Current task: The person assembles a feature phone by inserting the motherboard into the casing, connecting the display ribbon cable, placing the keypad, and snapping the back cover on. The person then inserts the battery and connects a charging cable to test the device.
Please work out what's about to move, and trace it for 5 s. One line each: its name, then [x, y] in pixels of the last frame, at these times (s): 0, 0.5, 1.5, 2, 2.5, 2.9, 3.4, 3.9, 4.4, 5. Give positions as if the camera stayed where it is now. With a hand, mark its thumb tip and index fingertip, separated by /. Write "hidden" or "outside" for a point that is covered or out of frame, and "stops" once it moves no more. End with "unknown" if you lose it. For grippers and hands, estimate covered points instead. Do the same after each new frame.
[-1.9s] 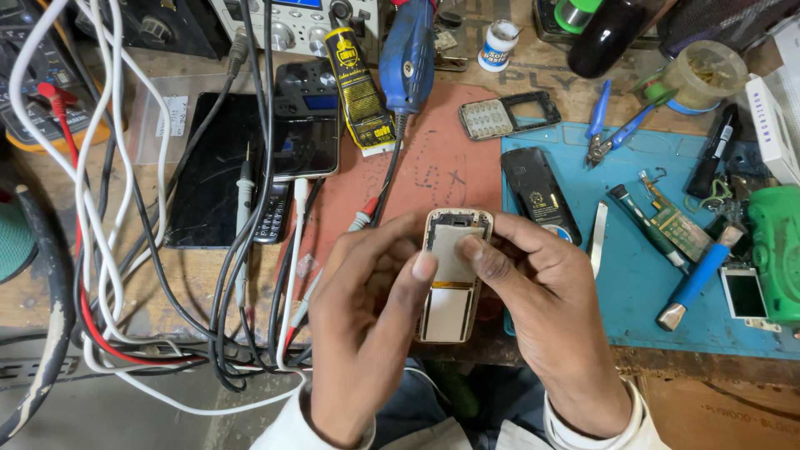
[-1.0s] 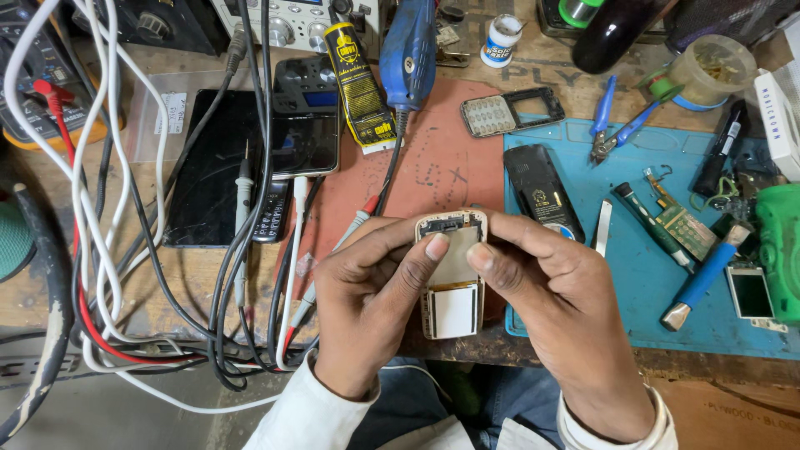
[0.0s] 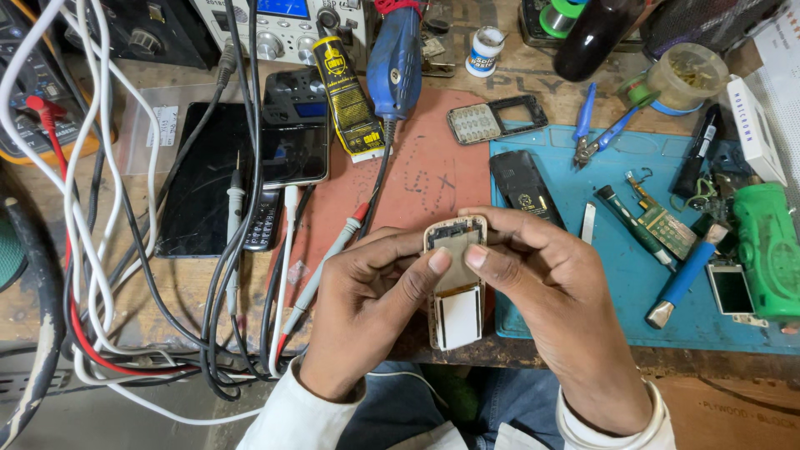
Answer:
beige feature phone body with motherboard and display: [456, 283] [452, 290] [438, 257] [442, 269] [447, 278] [447, 277] [447, 275] [451, 265] [499, 355] [493, 321]
left hand: [438, 265]/[445, 241] [432, 262]/[440, 242] [411, 244]/[415, 219] [417, 248]/[428, 223] [421, 254]/[434, 226] [426, 253]/[439, 224] [424, 252]/[440, 224] [415, 243]/[433, 218] [486, 303]/[511, 277] [460, 284]/[489, 263]
right hand: [479, 250]/[463, 223] [474, 247]/[460, 226] [487, 298]/[498, 228] [464, 360]/[469, 278] [470, 368]/[471, 288] [465, 360]/[470, 285] [485, 338]/[494, 287] [490, 252]/[494, 209] [500, 214]/[513, 162] [656, 167]/[652, 145]

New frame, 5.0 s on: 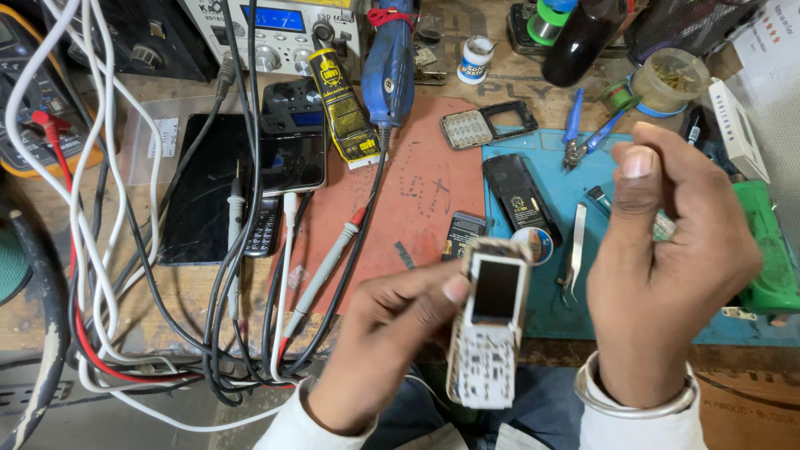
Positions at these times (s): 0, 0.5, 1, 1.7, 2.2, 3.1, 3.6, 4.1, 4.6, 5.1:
beige feature phone body with motherboard and display: [489, 321] [428, 248] [433, 254] [445, 257] [446, 258] [440, 243] [431, 231] [433, 231] [411, 235] [411, 235]
black phone front cover with keypad: [489, 124] [489, 124] [489, 124] [489, 124] [489, 124] [489, 124] [489, 124] [499, 117] [518, 326] [497, 333]
left hand: [455, 286]/[484, 265] [375, 237]/[407, 204] [384, 240]/[413, 205] [405, 249]/[427, 206] [422, 278]/[423, 206] [435, 283]/[426, 197] [437, 267]/[411, 182] [437, 255]/[412, 196] [404, 255]/[403, 231] [460, 273]/[539, 314]
right hand: [637, 168]/[634, 147] [530, 270]/[523, 235] [462, 286]/[449, 271] [476, 279]/[475, 262] [476, 276]/[477, 263] [466, 290]/[469, 260] [537, 133]/[534, 67] [534, 142]/[519, 66] [574, 331]/[557, 236] [596, 380]/outside

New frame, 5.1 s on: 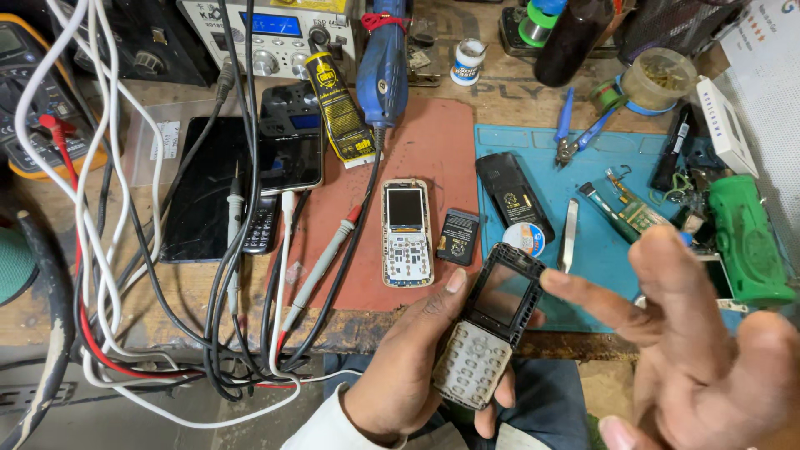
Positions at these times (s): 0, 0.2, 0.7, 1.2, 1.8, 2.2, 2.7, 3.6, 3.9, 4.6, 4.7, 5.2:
black phone front cover with keypad: [489, 326] [495, 331] [489, 328] [500, 334] [501, 337] [502, 339] [491, 333] [505, 339] [506, 344] [491, 303] [503, 300] [536, 388]
left hand: [453, 269]/[533, 309] [459, 280]/[518, 320] [451, 285]/[508, 306] [471, 289]/[518, 324] [470, 294]/[509, 339] [470, 292]/[514, 332] [461, 293]/[510, 316] [457, 299]/[530, 317] [461, 303]/[528, 326] [438, 304]/[488, 268] [447, 310]/[506, 273] [381, 281]/[359, 200]
right hand: [587, 371]/[772, 296] [544, 394]/[645, 344] [633, 398]/[588, 300] [566, 391]/[542, 327] [562, 423]/[483, 355] [646, 370]/[508, 335] [629, 436]/[659, 320] [682, 410]/[754, 296] [566, 395]/[571, 293] [481, 398]/[550, 320] [479, 362]/[548, 289] [540, 398]/[553, 318]

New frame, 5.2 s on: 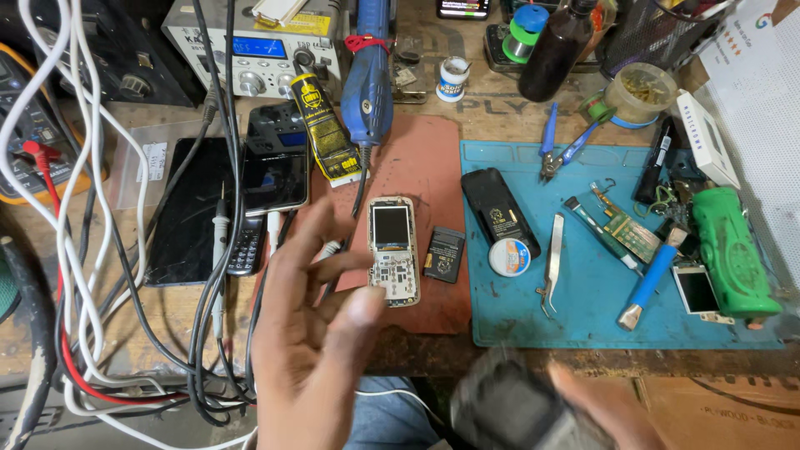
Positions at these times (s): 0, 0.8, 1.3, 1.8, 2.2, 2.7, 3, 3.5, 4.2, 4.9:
beige feature phone body with motherboard and display: [394, 250] [387, 261] [422, 302] [461, 309] [473, 316] [520, 402] [527, 408] [491, 340] [478, 326] [472, 319]
black phone front cover with keypad: [525, 406] [531, 372] [570, 321] [515, 311] [553, 250] [525, 248] [550, 220] [588, 307] [500, 320] [491, 319]
left hand: [361, 304]/[343, 219] [412, 284]/[351, 202] [420, 313]/[398, 237] [476, 354]/[417, 247] [487, 375]/[439, 259] [510, 442]/[522, 318] [516, 446]/[528, 332] [483, 402]/[465, 280] [482, 392]/[462, 266] [478, 402]/[466, 269]
right hand: [531, 415]/[542, 333] [587, 366]/[529, 328] [626, 330]/[566, 282] [539, 349]/[532, 288] [543, 308]/[574, 247] [493, 282]/[545, 215] [515, 254]/[579, 193] [613, 319]/[600, 258] [503, 370]/[524, 296] [475, 367]/[509, 299]

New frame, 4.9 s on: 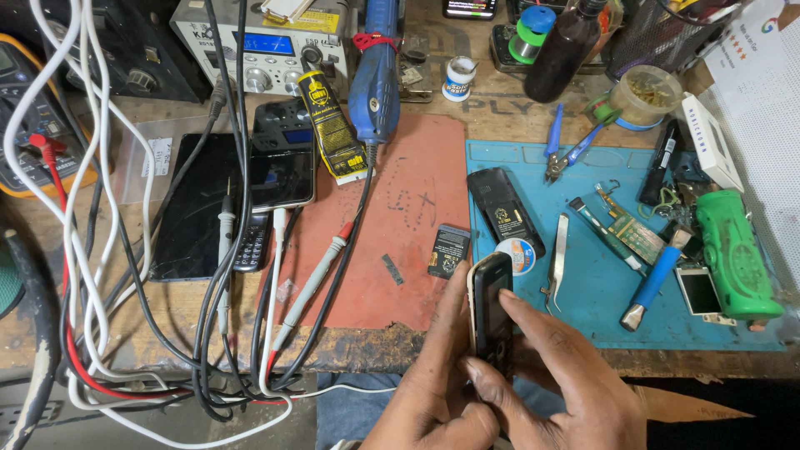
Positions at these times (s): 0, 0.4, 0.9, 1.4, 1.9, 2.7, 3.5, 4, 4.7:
beige feature phone body with motherboard and display: [475, 319] [456, 288] [445, 233] [449, 253] [456, 271] [455, 264] [450, 293] [457, 296] [461, 294]
black phone front cover with keypad: [494, 319] [473, 288] [443, 251] [450, 266] [458, 281] [457, 276] [448, 307] [449, 316] [460, 311]
left hand: [481, 401]/[469, 269] [460, 333]/[450, 250] [418, 257]/[423, 211] [432, 279]/[426, 236] [441, 301]/[434, 251] [432, 294]/[426, 256] [439, 318]/[439, 278] [439, 332]/[437, 285] [449, 321]/[447, 274]
right hand: [477, 367]/[512, 299] [479, 330]/[491, 269] [471, 249]/[466, 211] [472, 271]/[460, 231] [469, 293]/[460, 247] [482, 297]/[478, 233] [477, 304]/[481, 269] [487, 308]/[477, 268] [475, 322]/[479, 269]

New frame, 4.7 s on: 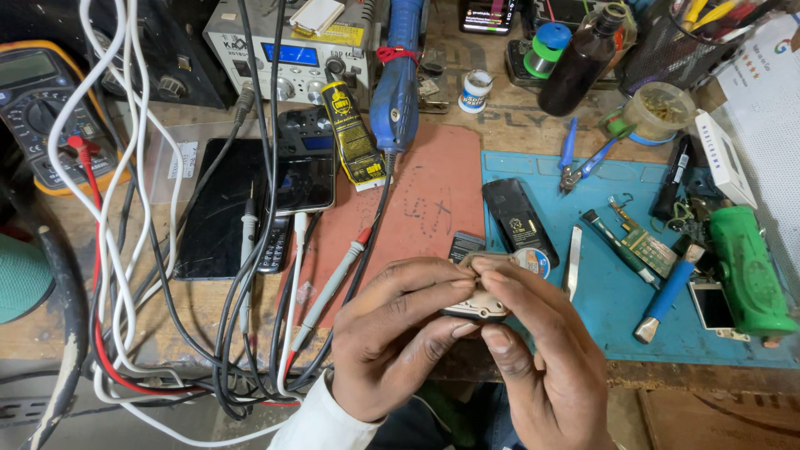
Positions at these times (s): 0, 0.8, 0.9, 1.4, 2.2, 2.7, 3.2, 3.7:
beige feature phone body with motherboard and display: [476, 301] [466, 283] [475, 287] [461, 305] [462, 282] [475, 287] [468, 286] [463, 309]
black phone front cover with keypad: [475, 318] [468, 299] [475, 305] [465, 323] hidden hidden hidden hidden
left hand: [464, 327]/[464, 281] [413, 305]/[412, 266] [446, 331]/[428, 270] [450, 337]/[440, 304] [465, 338]/[459, 301] [457, 351]/[446, 292] [419, 319]/[417, 279] [426, 290]/[449, 256]
right hand: [490, 330]/[494, 277] [523, 299]/[522, 256] [531, 307]/[534, 272] [527, 336]/[536, 279] [498, 330]/[492, 298] [490, 329]/[498, 289] [508, 304]/[521, 254] [506, 327]/[512, 282]

